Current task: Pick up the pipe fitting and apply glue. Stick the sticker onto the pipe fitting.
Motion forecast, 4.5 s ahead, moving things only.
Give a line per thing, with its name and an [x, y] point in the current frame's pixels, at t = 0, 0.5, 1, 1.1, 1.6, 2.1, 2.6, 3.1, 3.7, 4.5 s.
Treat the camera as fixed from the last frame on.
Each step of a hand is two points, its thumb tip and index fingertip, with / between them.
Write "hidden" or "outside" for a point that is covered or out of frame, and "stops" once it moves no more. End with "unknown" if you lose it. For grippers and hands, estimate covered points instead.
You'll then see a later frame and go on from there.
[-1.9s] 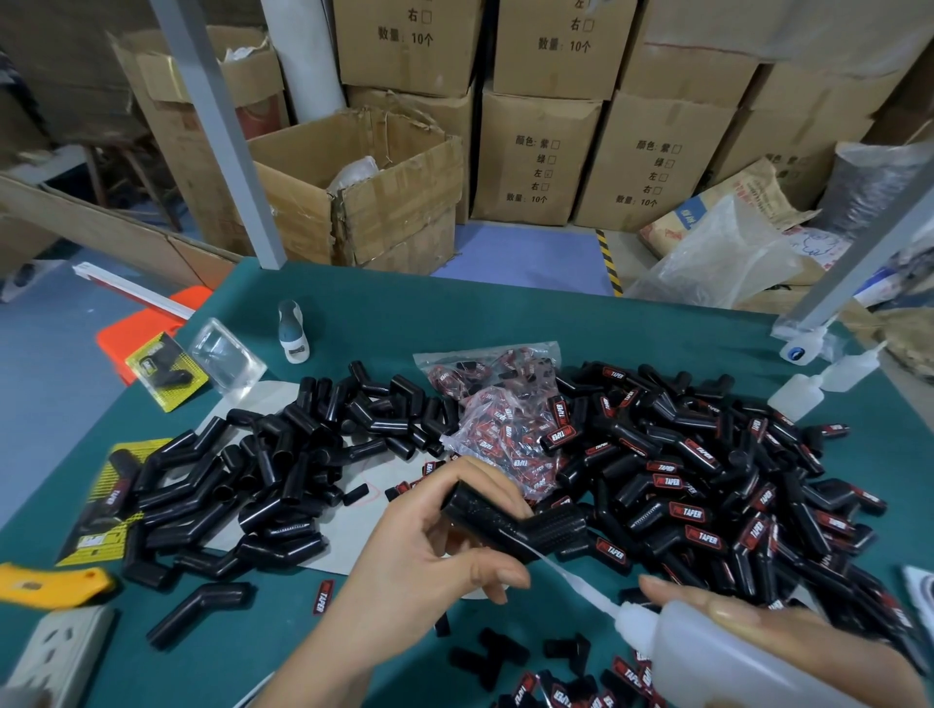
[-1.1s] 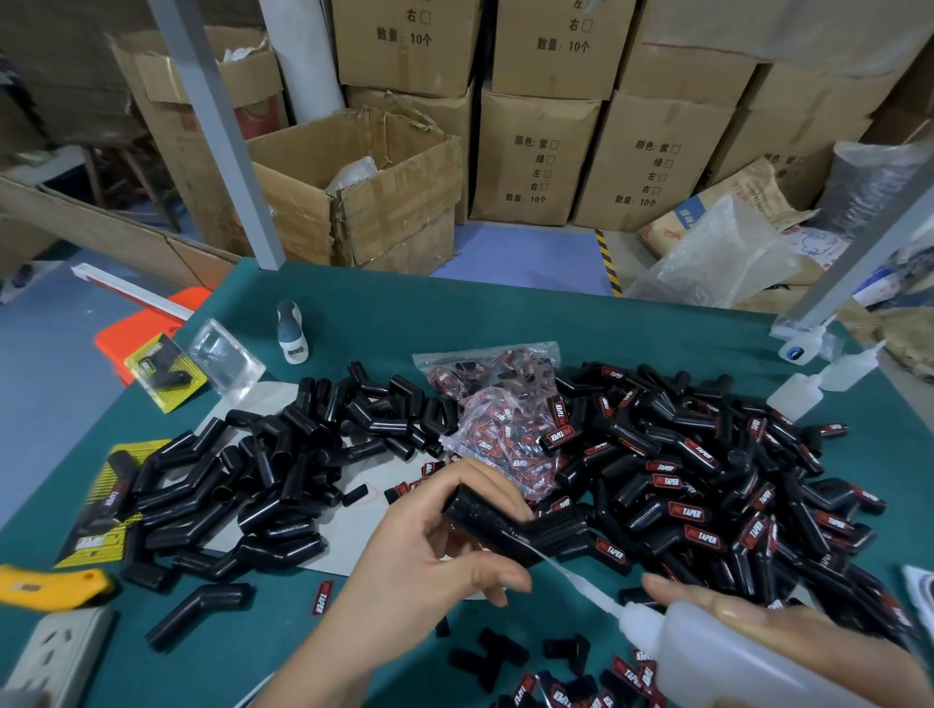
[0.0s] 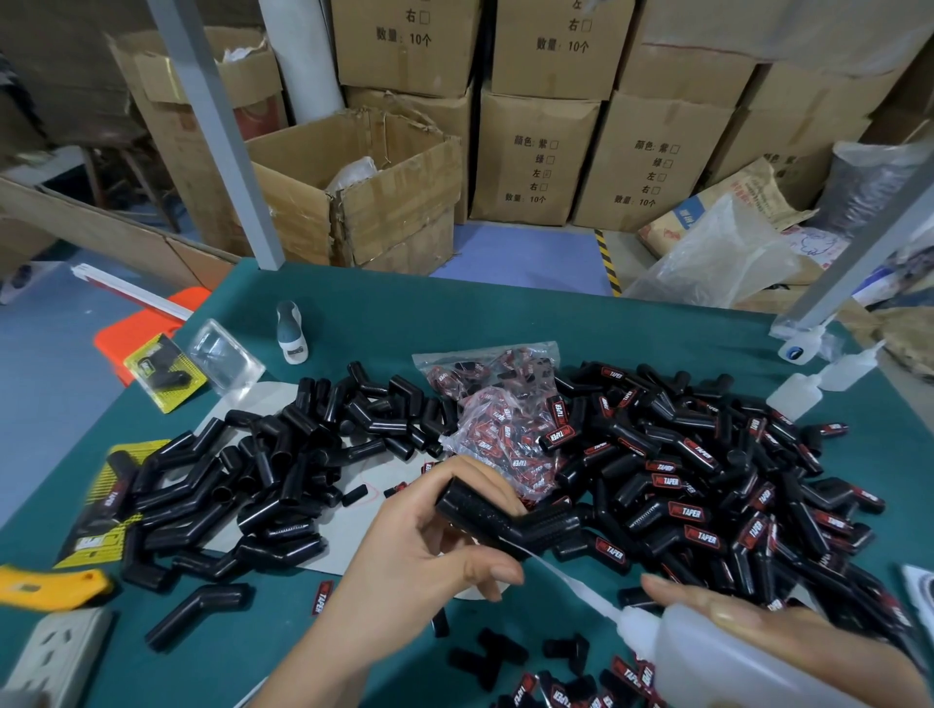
black angled pipe fitting: hidden hidden hidden [445, 478] [442, 461] [453, 468] [440, 457] [440, 458] [448, 468] [447, 480]
white glue bottle with needle tip: hidden hidden hidden [626, 600] [581, 576] [568, 577] [568, 577] [568, 577] [568, 577] hidden
red and black TAPER sticker: hidden hidden hidden hidden hidden hidden [522, 524] [545, 485] [564, 499] [499, 515]

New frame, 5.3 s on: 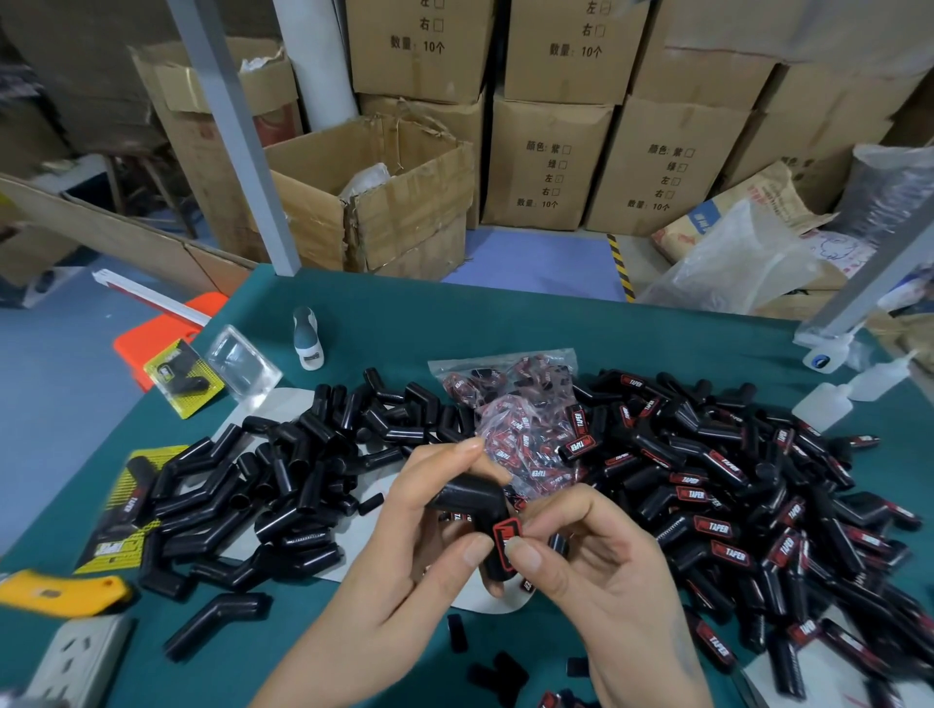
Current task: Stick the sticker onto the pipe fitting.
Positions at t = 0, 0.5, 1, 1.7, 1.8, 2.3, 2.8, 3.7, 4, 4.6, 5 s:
black angled pipe fitting: [483, 509] [486, 508] [485, 503] [451, 493] [455, 494] [464, 500] [471, 501] [486, 510] [497, 516] [489, 517] [498, 509]
red and black TAPER sticker: [506, 542] [508, 539] [506, 532] [492, 509] [496, 511] [504, 516] [509, 519] [523, 515] [529, 530] [517, 528] hidden
left hand: [472, 526]/[468, 438] [480, 525]/[476, 436] [481, 521]/[469, 438] [470, 507]/[394, 425] [472, 505]/[399, 424] [469, 510]/[433, 452] [473, 506]/[447, 454] [497, 516]/[506, 475] [505, 525]/[515, 478] [496, 526]/[502, 487] [495, 519]/[518, 520]
right hand: [508, 549]/[521, 540] [508, 555]/[522, 546] [512, 546]/[524, 531] [496, 541]/[509, 519] [500, 540]/[508, 521] [506, 538]/[512, 539] [500, 547]/[501, 527] [515, 530]/[505, 507] [522, 541]/[511, 504] [533, 543]/[504, 519] [529, 532]/[500, 533]

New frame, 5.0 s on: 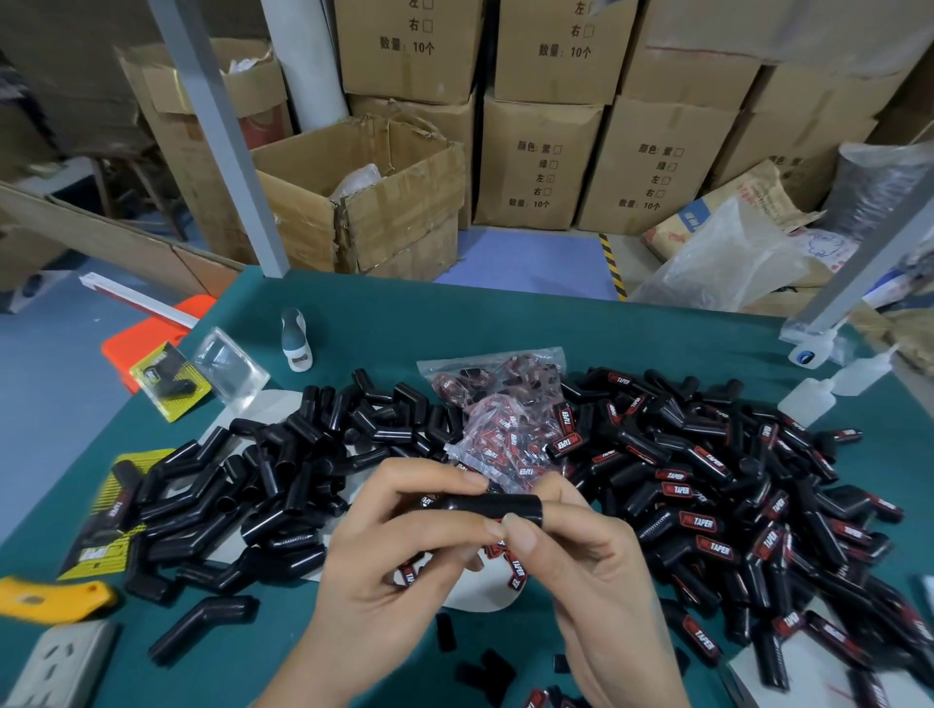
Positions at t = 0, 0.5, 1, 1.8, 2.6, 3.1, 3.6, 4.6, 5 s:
black angled pipe fitting: [476, 507] [473, 494] [472, 489] [466, 505] [449, 510] [445, 513] [451, 510] [465, 506] [463, 516]
left hand: [473, 516]/[496, 517] [472, 507]/[491, 485] [467, 509]/[488, 491] [474, 507]/[503, 487] [458, 509]/[476, 492] [462, 509]/[472, 495] [462, 515]/[470, 498] [484, 517]/[474, 518] [479, 524]/[470, 515]
right hand: [506, 529]/[480, 530] [513, 502]/[484, 531] [512, 495]/[494, 546] [492, 519]/[496, 530] [496, 511]/[495, 492] [504, 514]/[497, 490] [504, 516]/[527, 486] [506, 501]/[485, 491] [509, 515]/[489, 520]

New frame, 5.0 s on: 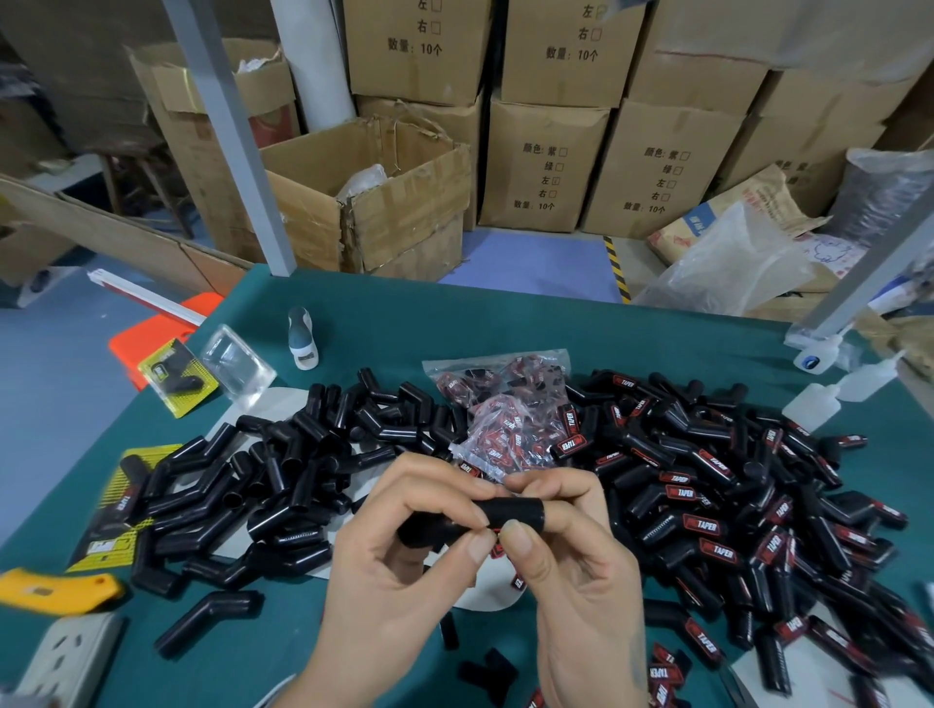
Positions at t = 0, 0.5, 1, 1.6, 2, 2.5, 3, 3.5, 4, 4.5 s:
black angled pipe fitting: [471, 514] [473, 515] [467, 521] [476, 499] [473, 509] [470, 513] [478, 507] [478, 505] [478, 492] [479, 497]
left hand: [487, 521]/[478, 513] [485, 531]/[485, 525] [481, 520]/[485, 517] [478, 505]/[485, 489] [478, 522]/[472, 493] [472, 522]/[458, 491] [479, 512]/[507, 501] [470, 509]/[500, 491] [480, 506]/[491, 495] [481, 513]/[488, 490]
right hand: [517, 513]/[496, 519] [514, 508]/[493, 498] [512, 509]/[473, 522] [509, 496]/[466, 490] [493, 517]/[471, 493] [511, 510]/[469, 494] [500, 527]/[498, 513] [513, 522]/[489, 517] [512, 509]/[476, 506] [499, 511]/[478, 519]

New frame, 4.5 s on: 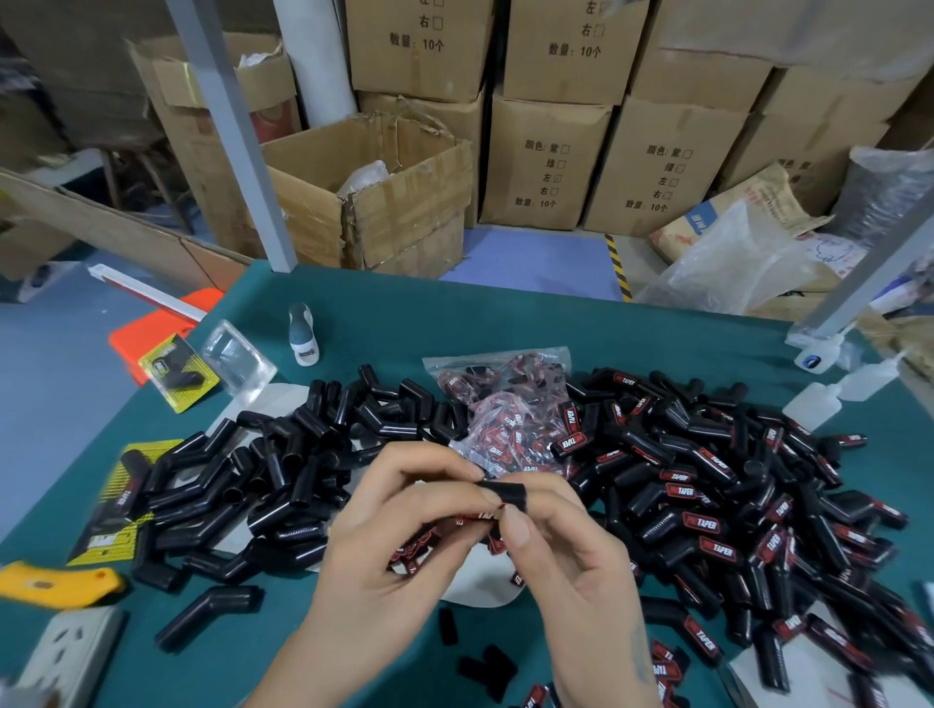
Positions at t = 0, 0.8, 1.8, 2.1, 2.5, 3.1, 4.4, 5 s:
black angled pipe fitting: [480, 493] [476, 512] [474, 510] [469, 512] [467, 508] [469, 509] [491, 524] [476, 500]
red and black TAPER sticker: hidden [515, 520] [516, 520] [507, 526] [506, 523] [506, 526] [514, 541] [512, 515]
left hand: [482, 510]/[489, 487] [482, 521]/[479, 477] [473, 511]/[476, 486] [466, 515]/[465, 481] [464, 513]/[470, 480] [465, 513]/[466, 481] [465, 535]/[500, 540] [462, 503]/[493, 496]
right hand: [500, 508]/[479, 515] [494, 527]/[475, 508] [492, 522]/[476, 504] [481, 523]/[467, 506] [482, 523]/[468, 504] [481, 525]/[470, 506] [494, 539]/[471, 527] [491, 526]/[463, 510]

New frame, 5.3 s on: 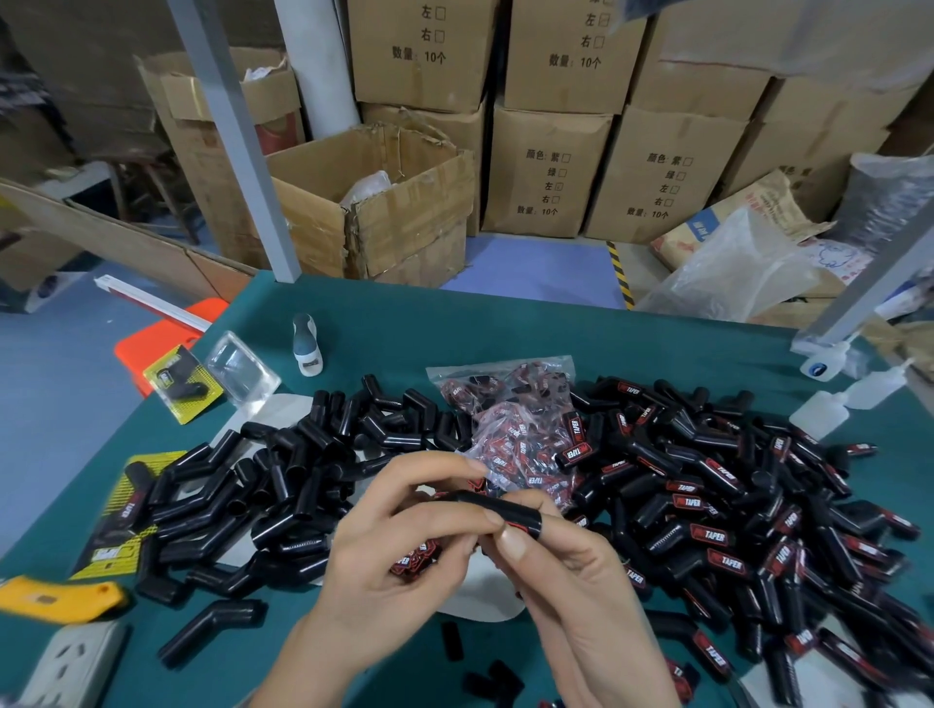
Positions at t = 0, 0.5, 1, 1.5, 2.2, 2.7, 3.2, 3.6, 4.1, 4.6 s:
black angled pipe fitting: [482, 508] [476, 508] [473, 507] [461, 490] [447, 497] [484, 522] [490, 514] [506, 544] [490, 515] [495, 534]
red and black TAPER sticker: [505, 528] [486, 524] [484, 522] [495, 506] [486, 502] [527, 530] [523, 520] [513, 531] [500, 516] [507, 540]
left hand: [468, 511]/[493, 503] [464, 508]/[487, 506] [463, 515]/[487, 498] [481, 498]/[456, 442] [467, 528]/[441, 473] [493, 511]/[474, 481] [478, 510]/[474, 485] [494, 534]/[515, 480] [494, 537]/[493, 490] [485, 550]/[498, 483]
right hand: [497, 536]/[467, 512] [493, 532]/[461, 515] [490, 536]/[459, 507] [500, 523]/[466, 484] [496, 529]/[453, 545] [492, 545]/[481, 493] [502, 524]/[482, 491] [508, 550]/[517, 507] [496, 559]/[508, 494] [519, 546]/[515, 487]

